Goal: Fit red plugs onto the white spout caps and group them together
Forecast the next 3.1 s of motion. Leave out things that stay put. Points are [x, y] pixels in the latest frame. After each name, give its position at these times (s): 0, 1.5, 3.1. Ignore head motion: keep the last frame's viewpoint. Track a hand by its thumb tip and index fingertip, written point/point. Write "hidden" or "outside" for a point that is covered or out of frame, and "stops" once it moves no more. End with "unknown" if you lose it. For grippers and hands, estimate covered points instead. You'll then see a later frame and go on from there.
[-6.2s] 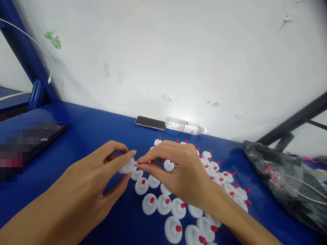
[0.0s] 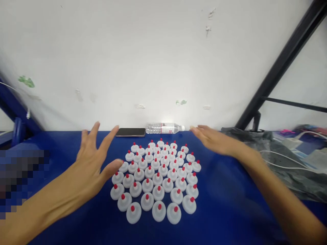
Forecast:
left hand: [115, 154]/[112, 129] [118, 144]/[115, 140] [117, 134]/[121, 135]
right hand: [190, 130]/[187, 132] [188, 142]/[189, 137] [187, 144]/[188, 138]

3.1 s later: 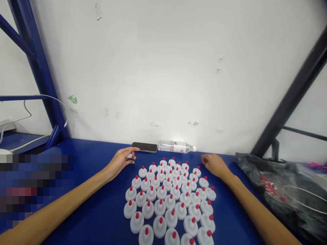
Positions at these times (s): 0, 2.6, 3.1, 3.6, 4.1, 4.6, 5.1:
left hand: [134, 148]/[136, 149] [138, 155]/[136, 154] stops

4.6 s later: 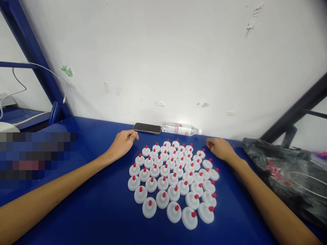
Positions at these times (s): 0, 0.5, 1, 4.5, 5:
white spout cap with red plug: [129, 136] [131, 136] [135, 135] [140, 144] [140, 144]
left hand: [141, 137]/[137, 136] [141, 136]/[138, 136] [143, 135]/[140, 136] [8, 171]/[15, 158] [40, 167]/[19, 152]

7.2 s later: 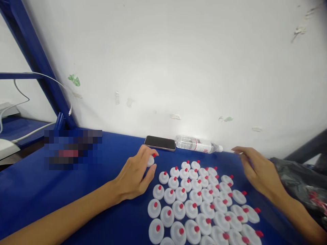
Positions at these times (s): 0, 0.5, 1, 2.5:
white spout cap with red plug: [151, 160] [158, 164] [159, 170] [156, 166]
left hand: [159, 167]/[157, 156] [159, 167]/[160, 158] [159, 170]/[164, 165] [161, 168]/[161, 173]
right hand: [241, 160]/[232, 154] [164, 161]/[170, 167] [162, 166]/[172, 172] [164, 161]/[174, 173]

